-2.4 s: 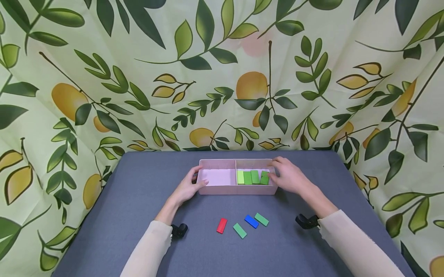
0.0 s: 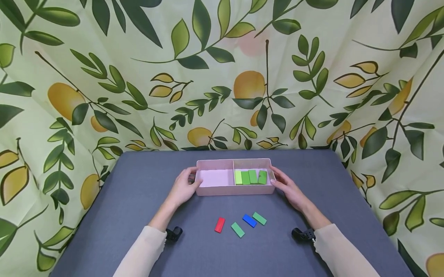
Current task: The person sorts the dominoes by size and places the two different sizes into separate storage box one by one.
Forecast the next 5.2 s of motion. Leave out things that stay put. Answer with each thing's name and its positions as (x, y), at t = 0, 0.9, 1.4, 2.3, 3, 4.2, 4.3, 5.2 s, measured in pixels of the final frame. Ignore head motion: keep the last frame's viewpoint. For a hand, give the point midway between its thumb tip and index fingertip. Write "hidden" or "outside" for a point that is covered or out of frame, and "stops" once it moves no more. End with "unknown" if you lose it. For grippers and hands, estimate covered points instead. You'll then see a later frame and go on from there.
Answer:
small red domino: (220, 225) (220, 225) (220, 225) (218, 230) (221, 222) (220, 185) (220, 184) (225, 174)
left hand: (201, 175) (223, 206) (226, 223) (224, 233) (226, 225) (225, 187) (225, 185) (231, 174)

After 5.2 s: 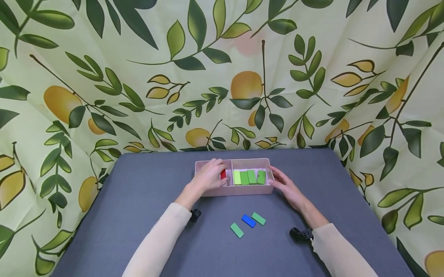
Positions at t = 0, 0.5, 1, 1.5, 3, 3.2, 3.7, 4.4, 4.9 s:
left hand: (229, 174) (231, 176) (231, 180) (233, 173) (243, 224) (245, 234) (244, 237) (241, 236) (238, 229)

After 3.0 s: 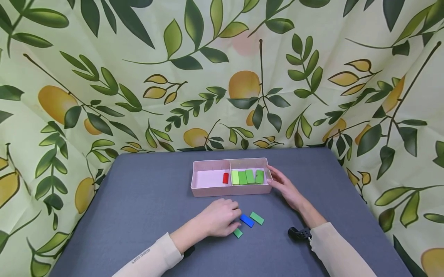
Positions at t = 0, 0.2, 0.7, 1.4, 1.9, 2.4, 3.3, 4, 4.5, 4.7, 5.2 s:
small green domino: (237, 232) (237, 232) (237, 233) (234, 231) (232, 226) (227, 208) (223, 183) (219, 175) (219, 175) (219, 176) (222, 178)
left hand: (241, 224) (243, 234) (242, 237) (240, 236) (237, 229) (233, 211) (228, 183) (224, 175) (224, 177) (223, 178) (226, 182)

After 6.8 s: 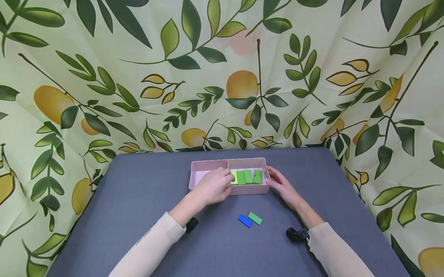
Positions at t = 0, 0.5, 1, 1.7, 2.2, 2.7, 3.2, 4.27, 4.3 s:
small blue domino: (246, 221) (246, 221) (246, 221) hidden hidden (234, 218) (227, 211) (218, 186) (218, 185)
left hand: (234, 186) (245, 203) (252, 218) (255, 229) (248, 225) (238, 220) (230, 212) (222, 187) (222, 186)

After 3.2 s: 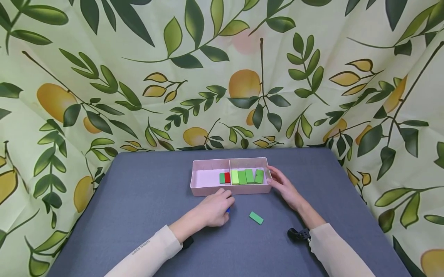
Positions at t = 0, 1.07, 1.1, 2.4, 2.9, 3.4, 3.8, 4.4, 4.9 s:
small blue domino: (228, 210) (220, 185) (220, 184) (216, 175) stops
left hand: (231, 212) (224, 187) (223, 186) (219, 178) (222, 182) (223, 178) (228, 174) (242, 182) (255, 199)

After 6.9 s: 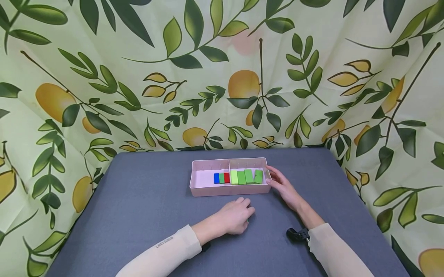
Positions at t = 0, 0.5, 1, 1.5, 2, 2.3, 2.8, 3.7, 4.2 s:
small green domino: hidden (237, 213) (230, 205) (221, 187) (215, 177) (212, 174) (212, 174) (212, 178) (211, 179)
left hand: (253, 221) (242, 214) (235, 206) (226, 190) (220, 178) (218, 175) (217, 176) (217, 179) (210, 177)

